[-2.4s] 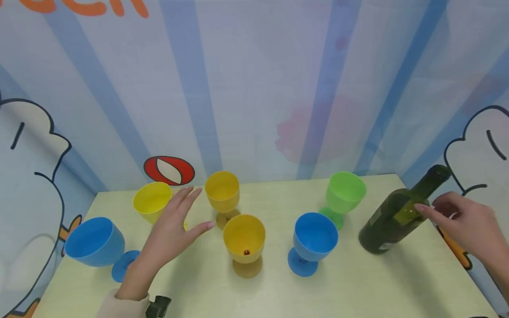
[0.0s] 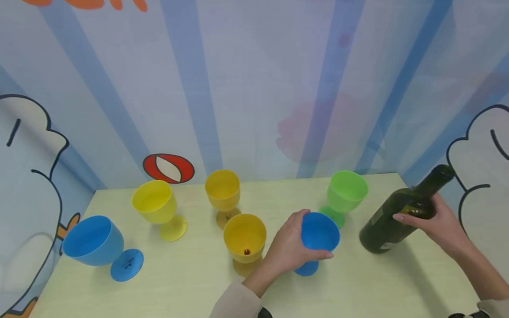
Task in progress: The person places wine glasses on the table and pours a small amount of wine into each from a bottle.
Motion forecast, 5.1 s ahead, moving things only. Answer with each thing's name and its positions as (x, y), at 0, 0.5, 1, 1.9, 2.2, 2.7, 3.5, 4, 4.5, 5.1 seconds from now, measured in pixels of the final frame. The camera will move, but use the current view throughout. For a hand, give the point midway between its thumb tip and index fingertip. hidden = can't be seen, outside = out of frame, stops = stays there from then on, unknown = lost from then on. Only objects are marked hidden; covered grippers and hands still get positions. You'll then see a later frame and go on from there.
dark green wine bottle: (401, 214) (401, 213) (401, 214) (389, 225) (390, 224) (385, 227) (410, 233) (408, 231) stops
right hand: (395, 196) (392, 200) (389, 202) (378, 217) (374, 214) (369, 220) (367, 227) stops

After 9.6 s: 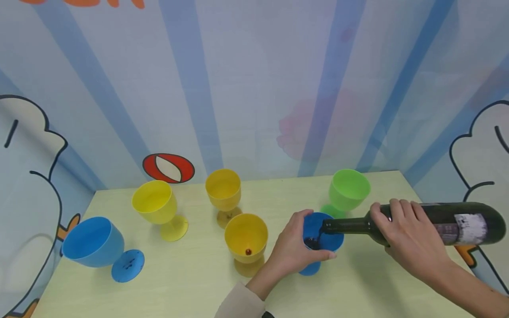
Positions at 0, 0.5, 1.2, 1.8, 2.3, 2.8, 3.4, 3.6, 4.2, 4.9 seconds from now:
dark green wine bottle: (421, 224) (420, 224) (421, 224) (417, 229) (415, 231) (415, 236) (410, 245) (409, 246) (394, 233) (401, 224)
right hand: (371, 224) (371, 224) (371, 223) (370, 226) (370, 226) (370, 230) (369, 234) (368, 234) (370, 219) (385, 205)

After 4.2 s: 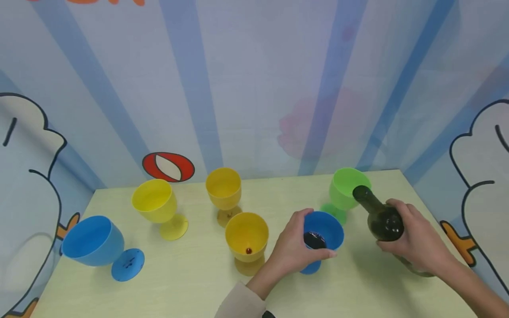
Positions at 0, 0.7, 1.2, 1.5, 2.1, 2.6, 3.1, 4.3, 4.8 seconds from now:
dark green wine bottle: (394, 231) (402, 223) (401, 223) (403, 224) (403, 224) (404, 224) (402, 224) (402, 225) (398, 224)
left hand: (319, 223) (318, 223) (319, 222) (316, 219) (307, 216) (256, 215) (247, 223) stops
right hand: (371, 218) (386, 204) (388, 203) (390, 204) (393, 204) (394, 204) (391, 204) (390, 205) (384, 205)

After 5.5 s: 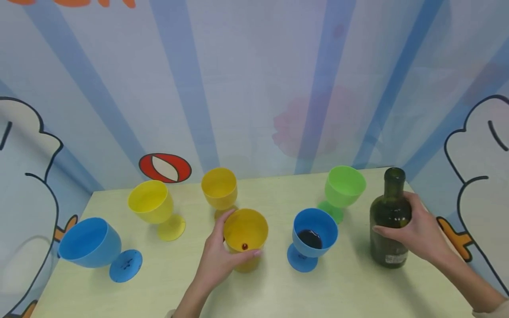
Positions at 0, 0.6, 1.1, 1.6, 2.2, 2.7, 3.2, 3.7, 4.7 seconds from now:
dark green wine bottle: (391, 223) (395, 220) (386, 207) (371, 205) (369, 206) (372, 204) (372, 200) (374, 197) (374, 194)
golden yellow plastic goblet: (246, 238) (252, 233) (257, 231) (262, 230) (269, 231) (273, 230) stops
left hand: (248, 222) (253, 216) (258, 214) (265, 215) (270, 215) (274, 215) stops
right hand: (376, 205) (375, 203) (366, 199) (350, 197) (338, 204) (336, 207) (333, 204) (332, 199) (331, 195)

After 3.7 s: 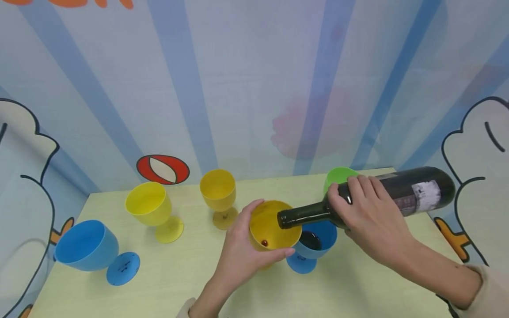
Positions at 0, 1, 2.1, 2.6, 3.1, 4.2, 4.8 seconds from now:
dark green wine bottle: (373, 198) (373, 195) (374, 193) (374, 194) (375, 194) (369, 203) (367, 207)

